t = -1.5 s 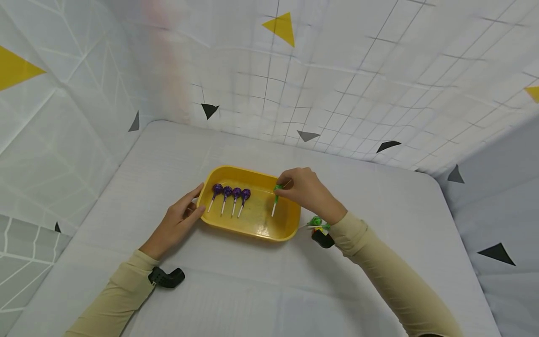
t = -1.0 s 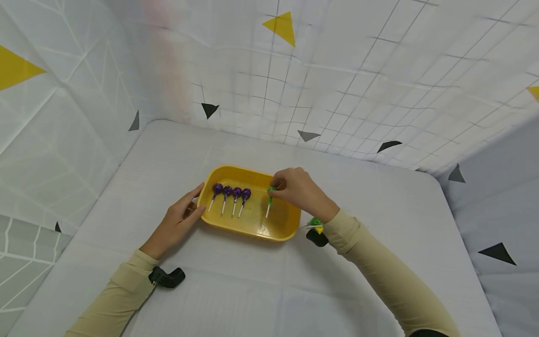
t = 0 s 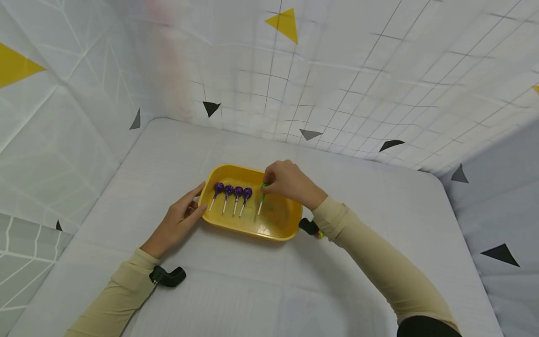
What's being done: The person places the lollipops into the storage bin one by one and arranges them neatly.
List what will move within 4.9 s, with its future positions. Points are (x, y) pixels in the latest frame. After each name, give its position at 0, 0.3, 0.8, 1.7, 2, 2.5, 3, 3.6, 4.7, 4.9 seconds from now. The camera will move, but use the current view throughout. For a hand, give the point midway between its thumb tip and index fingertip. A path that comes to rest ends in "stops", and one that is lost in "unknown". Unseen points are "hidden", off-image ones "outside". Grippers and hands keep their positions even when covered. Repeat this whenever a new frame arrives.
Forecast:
right hand: (267, 191) (264, 192) (261, 194) (259, 195) (260, 195) (260, 193) (266, 191) (280, 195) (306, 198) (309, 201)

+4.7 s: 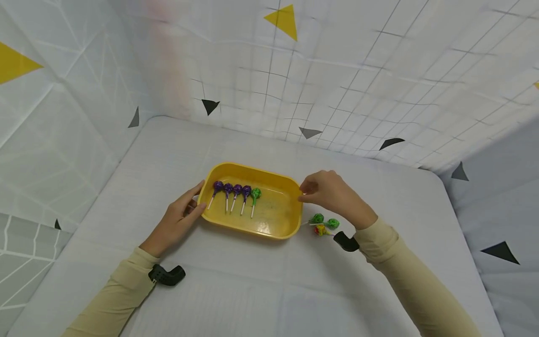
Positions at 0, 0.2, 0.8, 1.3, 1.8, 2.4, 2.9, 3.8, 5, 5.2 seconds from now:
green lollipop: (316, 219) (316, 219) (316, 219) (315, 219) (310, 219) (310, 223) (310, 222) (312, 216) (306, 202) (305, 201)
right hand: (305, 197) (309, 200) (317, 210) (320, 215) (314, 218) (315, 218) (313, 218) (316, 211) (312, 198) (311, 197)

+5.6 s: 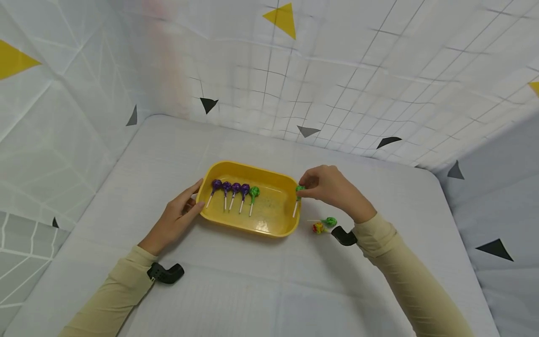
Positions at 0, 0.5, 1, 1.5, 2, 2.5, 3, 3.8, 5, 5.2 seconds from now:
green lollipop: (299, 197) (290, 196) (281, 196) (272, 198) (266, 201) stops
right hand: (304, 193) (296, 191) (286, 191) (278, 193) (270, 195) (268, 197) (266, 194) (267, 193) (293, 193) (300, 196)

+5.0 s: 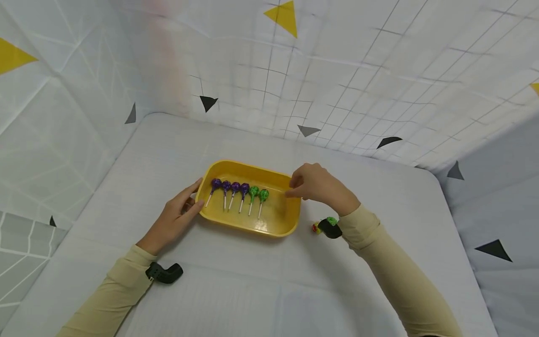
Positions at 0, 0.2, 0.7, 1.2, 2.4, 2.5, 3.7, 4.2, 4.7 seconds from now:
green lollipop: (330, 220) (330, 220) (330, 220) (330, 220) (314, 220) (312, 220) (309, 220) (310, 220) (314, 215)
right hand: (293, 193) (300, 196) (318, 206) (334, 212) (322, 215) (319, 215) (314, 215) (316, 214) (318, 210)

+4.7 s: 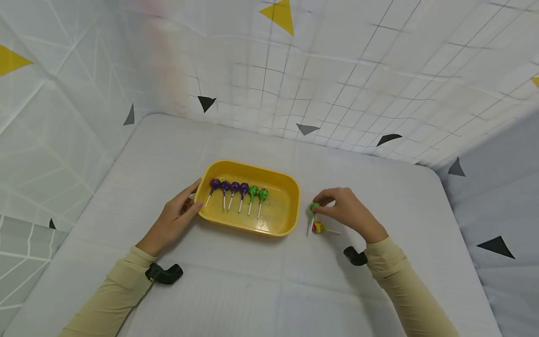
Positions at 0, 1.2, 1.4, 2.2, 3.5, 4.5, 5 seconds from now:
green lollipop: (313, 213) (312, 201) (309, 199) (299, 197) (280, 201) (272, 205) (273, 205)
right hand: (318, 209) (317, 197) (315, 195) (305, 192) (285, 195) (279, 196) (278, 199)

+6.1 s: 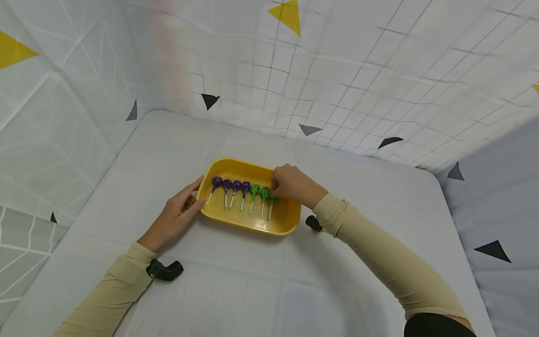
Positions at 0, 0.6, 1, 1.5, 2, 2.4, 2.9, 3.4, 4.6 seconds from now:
right hand: (278, 195) (280, 193) (283, 193) (296, 192) (311, 197) (318, 214) (321, 227) stops

